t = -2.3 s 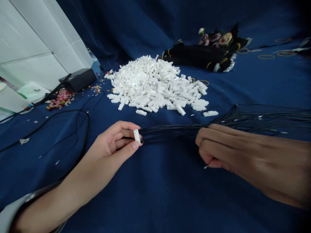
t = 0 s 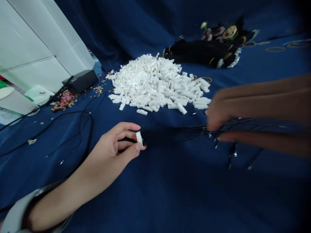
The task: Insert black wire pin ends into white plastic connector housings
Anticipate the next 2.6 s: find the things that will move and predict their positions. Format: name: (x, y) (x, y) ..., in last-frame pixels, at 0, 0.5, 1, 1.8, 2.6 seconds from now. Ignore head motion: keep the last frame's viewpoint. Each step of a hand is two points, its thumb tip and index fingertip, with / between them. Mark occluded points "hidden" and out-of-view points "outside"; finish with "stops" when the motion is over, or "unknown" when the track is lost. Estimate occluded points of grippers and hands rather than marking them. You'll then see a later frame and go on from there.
white plastic connector housing: (139, 138) (139, 140) (142, 144) (143, 146) (145, 148)
small bunch of black wires: (177, 135) (190, 129) hidden (155, 137) (154, 141)
left hand: (145, 141)/(141, 130) (146, 140)/(145, 135) (149, 143)/(146, 138) (148, 144)/(146, 140) (150, 146)/(150, 144)

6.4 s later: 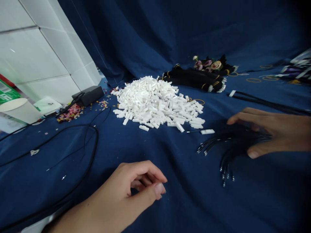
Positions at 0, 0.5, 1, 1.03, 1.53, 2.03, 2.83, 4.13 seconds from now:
white plastic connector housing: (207, 131) (207, 131) (199, 125) (199, 125) (177, 135) (142, 152) (143, 162) (145, 169)
large bundle of black pin-ended wires: hidden hidden (219, 147) (219, 147) (243, 156) (172, 162) stops
left hand: (166, 183)/(167, 187) (162, 177)/(163, 178) (148, 173)/(153, 168) (148, 172)/(153, 170) (157, 179)/(156, 166) (148, 153)/(145, 156) (153, 165)/(145, 165) (160, 174)/(145, 174)

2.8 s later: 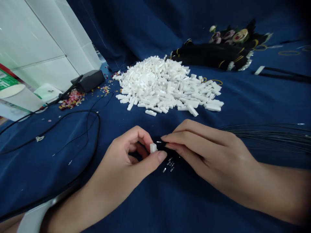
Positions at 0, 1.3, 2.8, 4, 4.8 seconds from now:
white plastic connector housing: (153, 148) (157, 155) (159, 146) (158, 146) (152, 140)
left hand: (165, 151)/(155, 151) (173, 161)/(155, 161) (159, 145)/(160, 146) (159, 142)/(158, 146) (153, 135)/(152, 139)
right hand: (175, 144)/(165, 145) (182, 153)/(179, 165) (185, 142)/(178, 149) (222, 166)/(214, 165) unknown

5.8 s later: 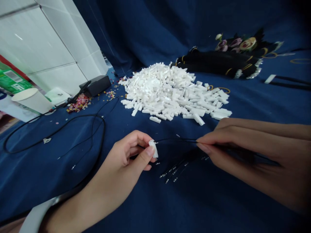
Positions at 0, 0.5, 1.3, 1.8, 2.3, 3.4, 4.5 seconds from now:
white plastic connector housing: (154, 149) (154, 149) (153, 148) (154, 148) (154, 149) (161, 159) (162, 162)
left hand: (156, 143)/(156, 148) (156, 144)/(156, 149) (157, 142)/(157, 147) (156, 143)/(155, 148) (156, 145)/(156, 148) (166, 154)/(167, 161) (166, 157)/(166, 163)
right hand: (211, 142)/(202, 145) (206, 141)/(207, 147) (205, 150)/(201, 155) (203, 151)/(197, 154) (206, 147)/(201, 156) (188, 159)/(181, 162) (193, 153)/(186, 161)

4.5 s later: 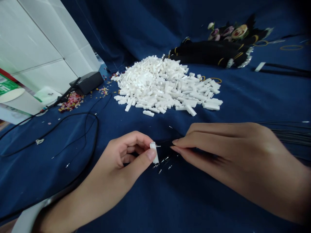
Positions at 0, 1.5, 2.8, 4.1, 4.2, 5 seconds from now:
white plastic connector housing: (154, 153) (155, 159) (155, 152) (155, 154) (157, 155) (158, 156)
left hand: (158, 148)/(158, 153) (161, 155)/(158, 160) (158, 146)/(158, 152) (159, 150)/(159, 154) (158, 151)/(159, 155) (160, 151)/(163, 157)
right hand: (182, 142)/(177, 150) (176, 147)/(171, 154) (184, 144)/(174, 151) (179, 149)/(173, 154) (178, 148)/(172, 152) (178, 149)/(173, 156)

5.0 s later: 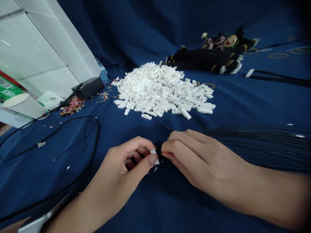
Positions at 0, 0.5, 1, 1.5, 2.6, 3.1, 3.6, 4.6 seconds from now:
white plastic connector housing: (155, 157) (146, 146) (150, 153) (148, 152) (149, 154) (148, 151) (146, 144) (148, 148)
left hand: (156, 153)/(159, 158) (148, 144)/(147, 147) (152, 148)/(152, 153) (149, 146)/(148, 150) (152, 148)/(151, 152) (152, 146)/(150, 150) (148, 140)/(147, 143) (150, 144)/(150, 146)
right hand: (172, 150)/(169, 157) (178, 151)/(174, 156) (175, 150)/(170, 157) (181, 151)/(170, 155) (186, 154)/(187, 171) (179, 155)/(187, 176) (182, 153)/(181, 161) (179, 153)/(167, 155)

